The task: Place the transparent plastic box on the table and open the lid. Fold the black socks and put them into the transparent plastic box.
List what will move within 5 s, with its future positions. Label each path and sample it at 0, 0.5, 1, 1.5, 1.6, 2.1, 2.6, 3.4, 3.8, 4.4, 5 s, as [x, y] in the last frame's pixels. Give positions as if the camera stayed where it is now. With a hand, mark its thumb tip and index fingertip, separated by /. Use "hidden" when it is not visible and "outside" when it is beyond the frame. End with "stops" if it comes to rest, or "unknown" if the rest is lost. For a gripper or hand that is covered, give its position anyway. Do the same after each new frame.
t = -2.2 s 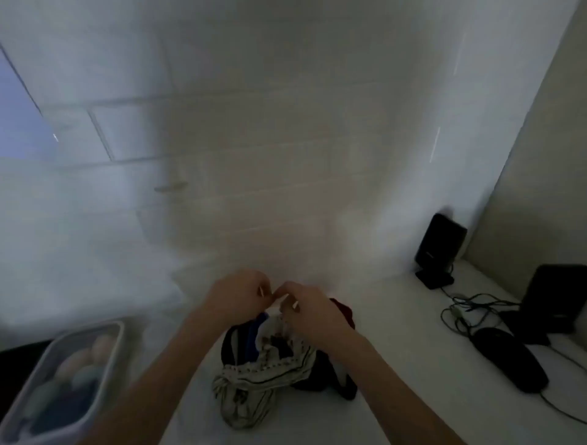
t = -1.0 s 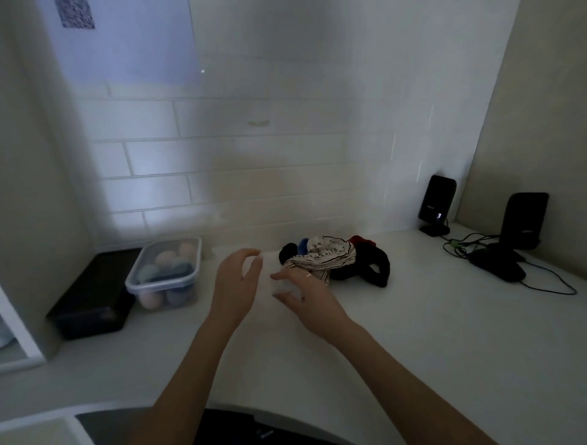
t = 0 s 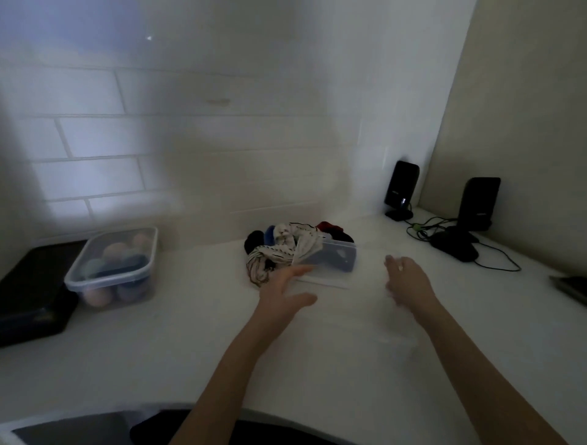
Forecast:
transparent plastic box with hinged lid: [353, 305] [372, 309] [371, 288] stops
black sock: [341, 251] [341, 251] [341, 251] [340, 240] [345, 226] [355, 195] [351, 226] [340, 223] [344, 224] [342, 215] [343, 216]
left hand: [317, 296]/[316, 268] [333, 287]/[331, 259] [345, 284]/[343, 268] [347, 285]/[347, 269] [348, 284]/[348, 269] [362, 209]/[340, 183] [352, 219]/[354, 212] [357, 232]/[353, 238] [343, 224]/[355, 225] [334, 211]/[355, 217] [331, 210]/[348, 222]
right hand: [388, 256]/[389, 266] [366, 269]/[361, 259] [357, 245]/[342, 229] [361, 247]/[349, 239] [366, 226]/[355, 214] [358, 203]/[362, 202] [351, 214]/[343, 210] [341, 219]/[336, 215] [343, 220]/[336, 212] [345, 208]/[338, 203] [346, 202]/[350, 212]

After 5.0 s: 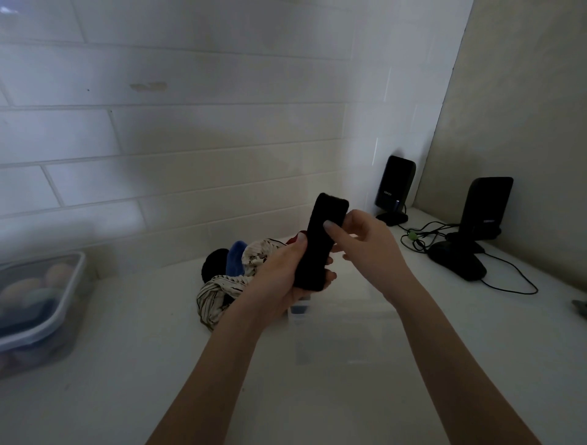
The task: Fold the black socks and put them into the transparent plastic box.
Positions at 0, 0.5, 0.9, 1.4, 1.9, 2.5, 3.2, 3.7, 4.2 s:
black sock: [321, 241] [319, 241] [315, 245] [308, 260] [309, 264] [315, 266] [337, 303] [326, 376] [315, 377]
left hand: [306, 232]/[329, 245] [307, 233]/[329, 246] [317, 245]/[331, 246] [304, 239]/[322, 237] [323, 268]/[321, 235] [332, 277]/[320, 230] [345, 337]/[341, 280] [334, 344]/[335, 314] [334, 343]/[331, 321]
right hand: [326, 222]/[331, 233] [325, 223]/[326, 244] [316, 239]/[309, 230] [323, 258]/[295, 243] [315, 235]/[304, 231] [309, 244]/[318, 252] [332, 287]/[325, 284] [310, 358]/[327, 338] [308, 375]/[313, 348]

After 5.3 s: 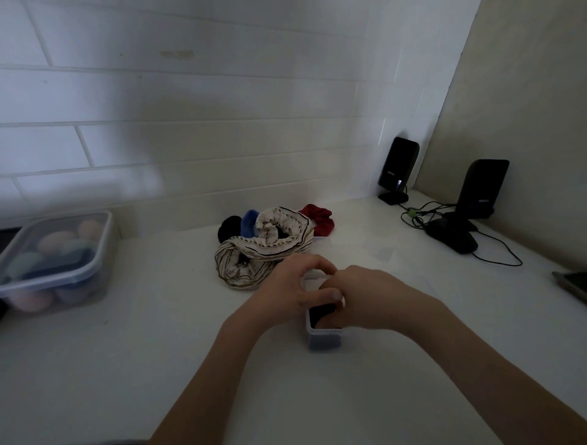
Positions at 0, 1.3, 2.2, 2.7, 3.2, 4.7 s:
black sock: [324, 318] [326, 304] [325, 317] [333, 318] stops
black sock: [229, 228] [229, 228] [284, 216] [357, 256] [346, 244] [343, 256]
left hand: [342, 292]/[340, 272] [225, 209]/[218, 208] [267, 195]/[265, 178] [342, 242]/[353, 232] [341, 235]/[336, 209] [343, 260]/[352, 226]
right hand: [317, 316]/[324, 309] [337, 278]/[335, 285] [332, 323]/[325, 324] [344, 297]/[338, 271] [375, 249]/[353, 225] [342, 248]/[338, 232]

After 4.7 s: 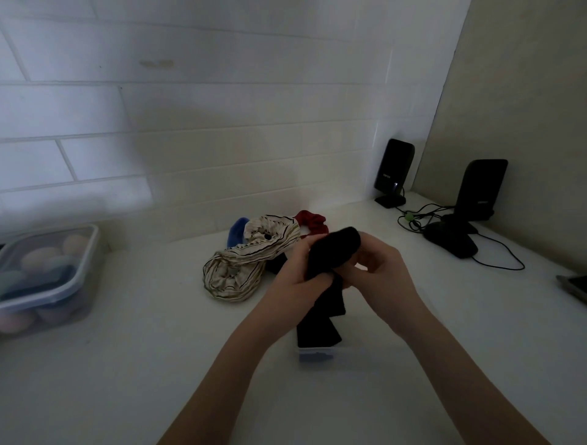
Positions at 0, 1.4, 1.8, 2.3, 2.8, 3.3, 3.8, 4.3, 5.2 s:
black sock: [330, 268] [338, 265] [340, 273] [345, 279] [345, 277] [337, 263] [337, 262] [332, 275] [342, 272]
left hand: [331, 272]/[339, 236] [341, 270]/[356, 248] [338, 279]/[354, 286] [353, 270]/[365, 298] [344, 262]/[371, 282] [338, 254]/[356, 262] [332, 254]/[350, 259] [326, 264]/[345, 253] [349, 271]/[353, 253]
right hand: [330, 259]/[325, 243] [330, 254]/[340, 236] [338, 277]/[319, 250] [355, 255]/[324, 263] [347, 273]/[324, 266] [331, 260]/[316, 244] [332, 254]/[319, 235] [356, 266]/[312, 232] [360, 263]/[319, 228]

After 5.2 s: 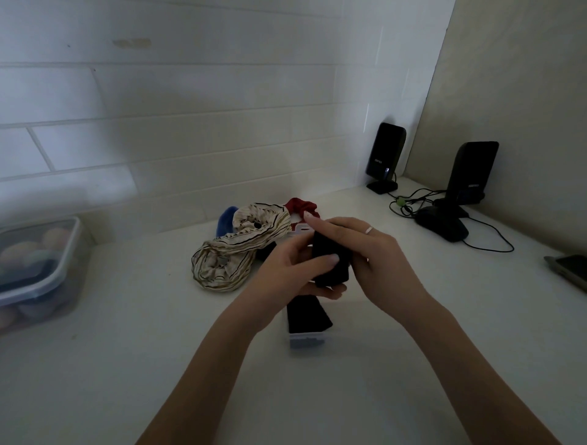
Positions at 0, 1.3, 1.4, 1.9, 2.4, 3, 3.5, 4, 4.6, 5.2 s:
black sock: [308, 318] [310, 331] [310, 334] [306, 339] [311, 346] [311, 350] [309, 343] [301, 329] [301, 329] [309, 325]
black sock: [331, 259] [339, 295] [343, 301] [340, 325] [344, 331] [336, 330] [335, 329] [340, 327] stops
left hand: [338, 257]/[343, 239] [336, 310]/[327, 268] [333, 307]/[328, 267] [325, 297]/[330, 290] [330, 304]/[328, 316] [331, 306]/[314, 331] [331, 307]/[311, 334] [306, 268]/[320, 289] [314, 272]/[326, 292] [334, 299]/[325, 324]
right hand: [351, 249]/[307, 215] [338, 289]/[330, 272] [343, 293]/[334, 269] [337, 316]/[333, 304] [329, 322]/[334, 320] [319, 338]/[332, 322] [324, 338]/[340, 326] [343, 307]/[350, 305] [340, 323]/[338, 296] [324, 321]/[335, 298]

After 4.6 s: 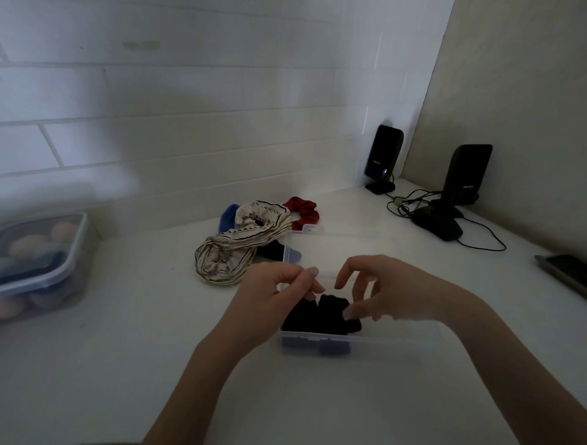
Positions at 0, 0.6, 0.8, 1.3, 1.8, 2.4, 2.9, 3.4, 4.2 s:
black sock: [301, 319] [308, 315] [306, 309] [312, 307] [302, 313] [303, 316] [300, 316] stops
black sock: [338, 317] [337, 314] [343, 311] [349, 293] [335, 307] [335, 315] [333, 316] [332, 323] [335, 316]
left hand: [313, 265]/[325, 284] [332, 291]/[323, 315] [341, 299]/[320, 306] [359, 319]/[338, 296] [303, 294]/[318, 281] [295, 292]/[313, 294] [286, 287]/[309, 291] [288, 287]/[310, 290] [279, 288]/[302, 290]
right hand: [337, 313]/[336, 288] [322, 312]/[333, 291] [331, 320]/[344, 298] [339, 314]/[338, 278] [332, 313]/[333, 302] [347, 328]/[335, 310] [328, 322]/[314, 289] [320, 320]/[309, 298] [331, 265]/[321, 263]

